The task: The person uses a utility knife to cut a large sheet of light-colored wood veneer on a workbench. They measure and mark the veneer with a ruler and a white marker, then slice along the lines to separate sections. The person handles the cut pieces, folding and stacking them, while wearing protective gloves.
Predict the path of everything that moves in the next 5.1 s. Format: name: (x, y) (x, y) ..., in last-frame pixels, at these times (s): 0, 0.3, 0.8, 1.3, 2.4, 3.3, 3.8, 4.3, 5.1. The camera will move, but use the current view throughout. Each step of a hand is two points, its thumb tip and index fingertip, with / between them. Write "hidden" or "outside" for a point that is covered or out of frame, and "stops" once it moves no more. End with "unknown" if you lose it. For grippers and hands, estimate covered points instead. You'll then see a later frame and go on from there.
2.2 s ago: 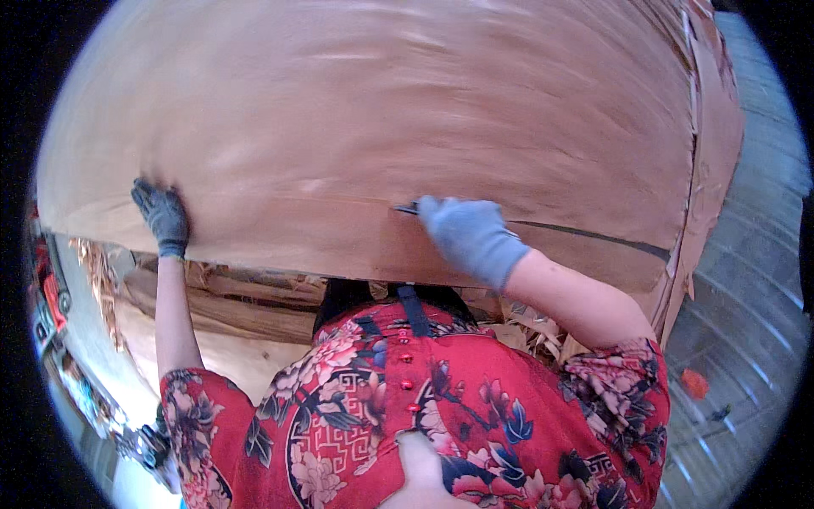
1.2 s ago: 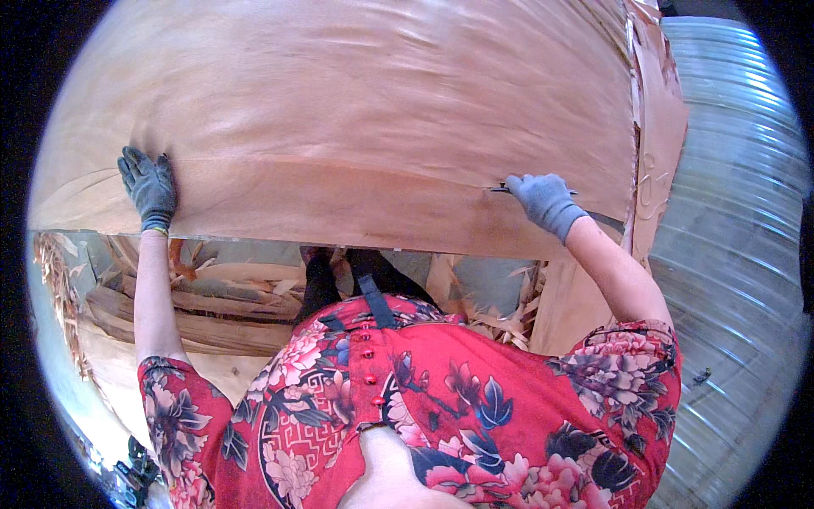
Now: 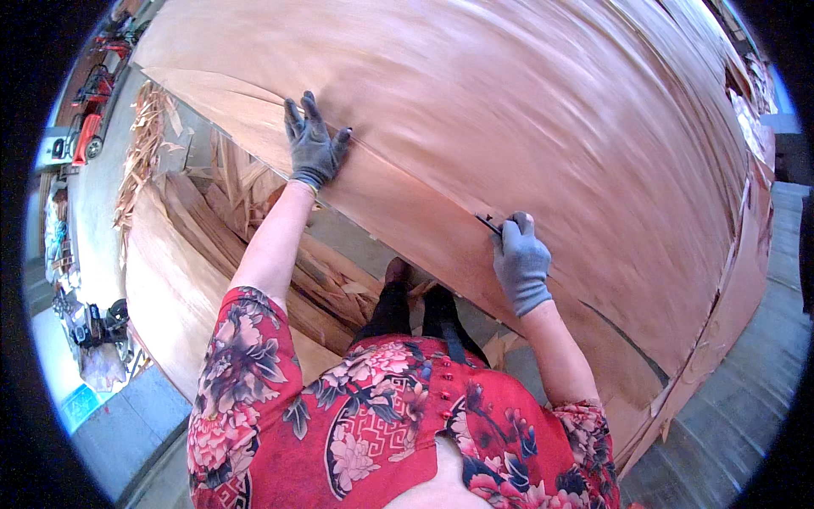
dark utility knife: (490, 225) (545, 215) (520, 384) (498, 456) (652, 399) (647, 395) (640, 330) (637, 313) (637, 332)
thin veneer sliver: (420, 182) (448, 158) (451, 404) (447, 505) hidden hidden hidden hidden hidden
left hand: (353, 129)/(307, 94) (357, 132)/(308, 97) (355, 127)/(318, 96) (401, 131)/(378, 89) (546, 264)/(571, 233) (549, 268)/(573, 238) (547, 267)/(571, 238) (547, 266)/(568, 234) (640, 355)/(664, 342)
right hand: (498, 236)/(507, 231) (548, 225)/(554, 221) (598, 451)/(591, 444) (499, 454)/(482, 450) (651, 395)/(650, 392) (645, 392)/(648, 391) (631, 339)/(642, 330) (632, 322)/(637, 315) (644, 416)/(648, 410)

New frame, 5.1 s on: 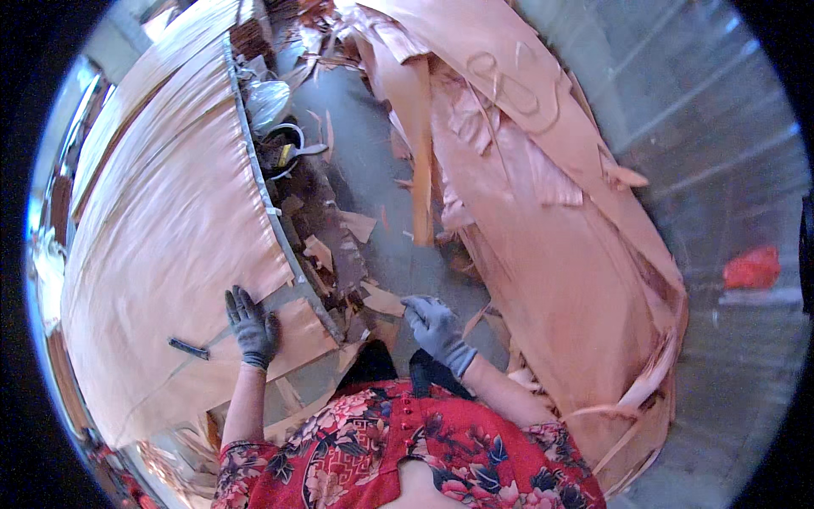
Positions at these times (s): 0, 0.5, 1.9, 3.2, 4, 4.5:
tan veneer offcut strip: (421, 165) (413, 154) (395, 153) stops
white perforated tape strip: hidden hidden hidden hidden (247, 72) (261, 10)
left hand: (270, 313)/(242, 287) (279, 322)/(245, 294) (306, 217)/(298, 223) (276, 109)/(256, 102) (290, 172)/(313, 171) (281, 126)/(251, 121)
right hand: (408, 314)/(405, 301) (401, 217)/(398, 210) (261, 99)/(259, 98) (266, 68)/(264, 67) (233, 55)/(235, 57) (266, 9)/(259, 8)

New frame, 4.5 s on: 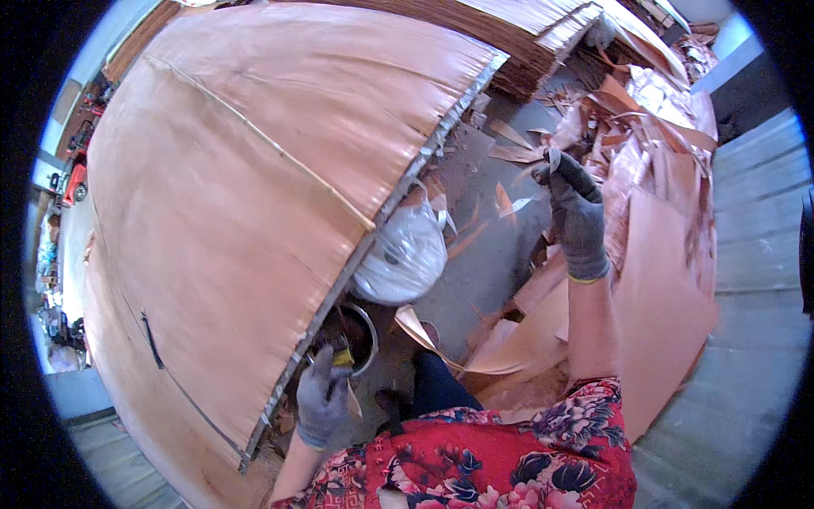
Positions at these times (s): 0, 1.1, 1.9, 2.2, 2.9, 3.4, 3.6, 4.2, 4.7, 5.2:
white perforated tape strip: (549, 165) outside outside outside outside (283, 490) (275, 467) (334, 476) (296, 376) (325, 353)
wooden-handled paintbrush: (343, 366) (343, 366) (343, 366) (343, 366) (343, 366) (343, 366) (343, 366) (343, 366) (343, 366) (362, 380)
left hand: (346, 381)/(324, 344) (388, 486)/(303, 440) (386, 462)/(378, 432) (364, 468)/(289, 411) (377, 456)/(381, 442) (294, 484)/(279, 455) (271, 484)/(276, 466) (319, 470)/(321, 474) (280, 387)/(292, 395) (307, 361)/(324, 362)
right hand: (554, 178)/(552, 155) outside unknown

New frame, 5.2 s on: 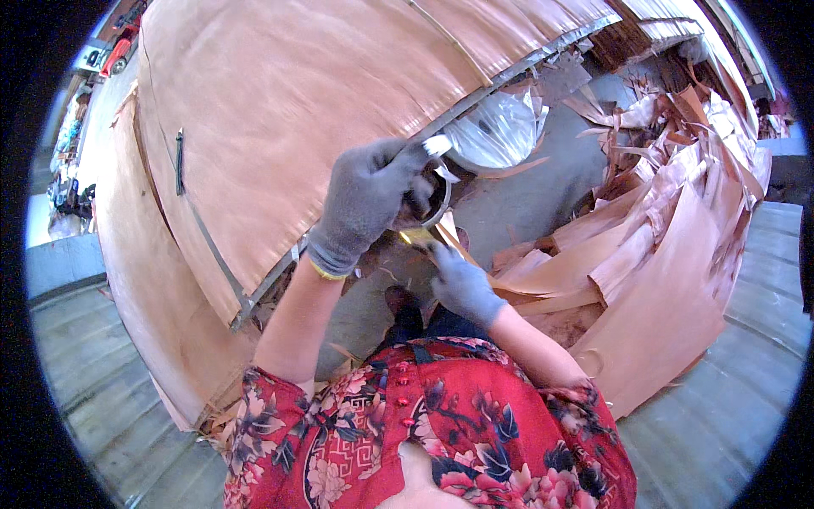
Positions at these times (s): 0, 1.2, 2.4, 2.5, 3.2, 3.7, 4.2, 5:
long narrow veneer panel: (158, 165) (158, 165) (158, 165) (158, 165) (158, 165) (158, 165) (158, 165) (152, 92)
white perforated tape strip: (439, 153) (304, 282) (244, 307) (243, 309) (176, 332) (186, 257) (173, 245) (144, 164)
wooden-handled paintbrush: (417, 238) (421, 197) (414, 214) (414, 214) (414, 214) (414, 214) hidden hidden
left hand: (418, 154)/(427, 169) (263, 308)/(284, 316) (259, 383)/(277, 381) (257, 383)/(275, 381) (210, 385)/(219, 383) (162, 296)/(163, 284) (154, 232)/(157, 222) (144, 102)/(151, 96)
right hand: (438, 274)/(438, 244) (437, 223)/(439, 202) (231, 239)/(226, 247) (227, 240)/(223, 249) (145, 290)/(147, 298) (177, 227)/(181, 231) (169, 195)/(171, 201) (140, 126)/(145, 122)

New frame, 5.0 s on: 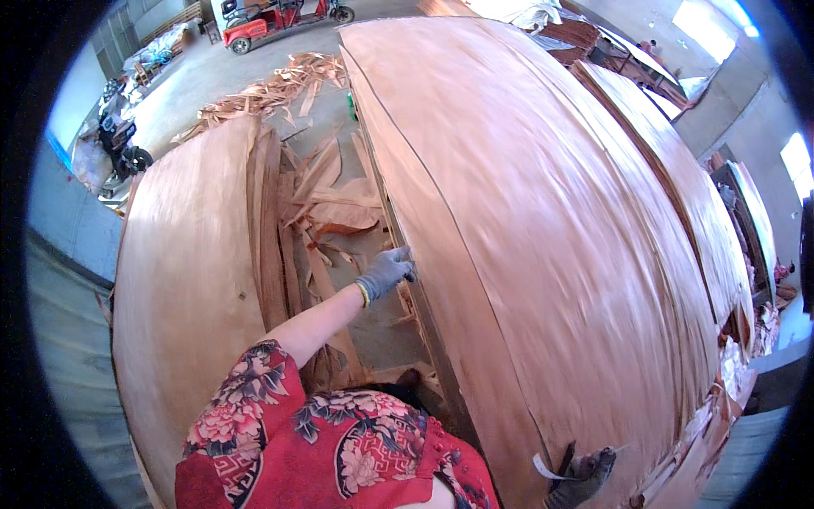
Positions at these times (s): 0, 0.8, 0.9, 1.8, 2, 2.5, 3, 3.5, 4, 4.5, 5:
long narrow veneer panel: (448, 274) (393, 168) (395, 165) (364, 102) (363, 96) (363, 92) (359, 82) stops
white perforated tape strip: (555, 475) (486, 291) (487, 277) (424, 119) (421, 117) (419, 112) (392, 67) (383, 72) (386, 74) (393, 83) (401, 93)
left hand: (411, 264)/(407, 248) (364, 127)/(351, 135) (372, 123)/(355, 131) (351, 78)/(336, 81) (354, 78)/(340, 78) (358, 78)/(343, 74) (360, 80)/(344, 71) (362, 80)/(343, 69) (356, 73)/(354, 62) (363, 69)/(359, 59) (360, 66)/(355, 57)
right hand: (610, 457)/(608, 451) (559, 261)/(551, 255) (560, 248)/(551, 243) (467, 99)/(455, 98) (465, 94)/(456, 95) (459, 91)/(452, 90) (387, 58)/(388, 63) (359, 65)/(368, 69) (363, 65)/(371, 69) (364, 68)/(366, 73) (455, 37)/(468, 32)

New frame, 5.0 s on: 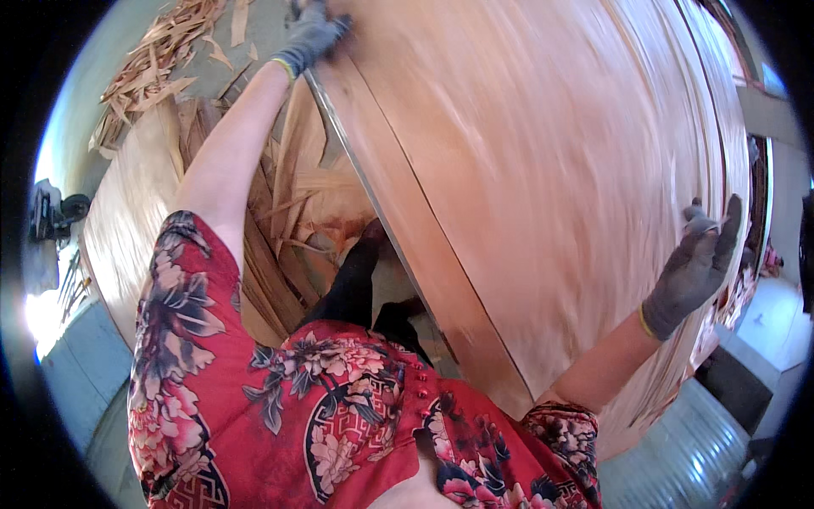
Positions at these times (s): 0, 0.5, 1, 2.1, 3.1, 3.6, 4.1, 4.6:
white perforated tape strip: (498, 193) (520, 244) (520, 236) (490, 315) (525, 354) (518, 368) (545, 407) (542, 435)
left hand: (341, 16)/outside (400, 264)/(379, 226) (415, 264)/(411, 229) (450, 157)/(454, 122) (504, 346)/(534, 352) (535, 357)/(562, 358) (533, 361)/(569, 351) (531, 414)/(554, 414)
right hand: (707, 223)/(728, 196) (435, 240)/(437, 187) (445, 226)/(450, 177) (447, 314)/(476, 276) (528, 354)/(551, 362) (517, 367)/(546, 367) (547, 410)/(564, 407) (536, 440)/(553, 442)

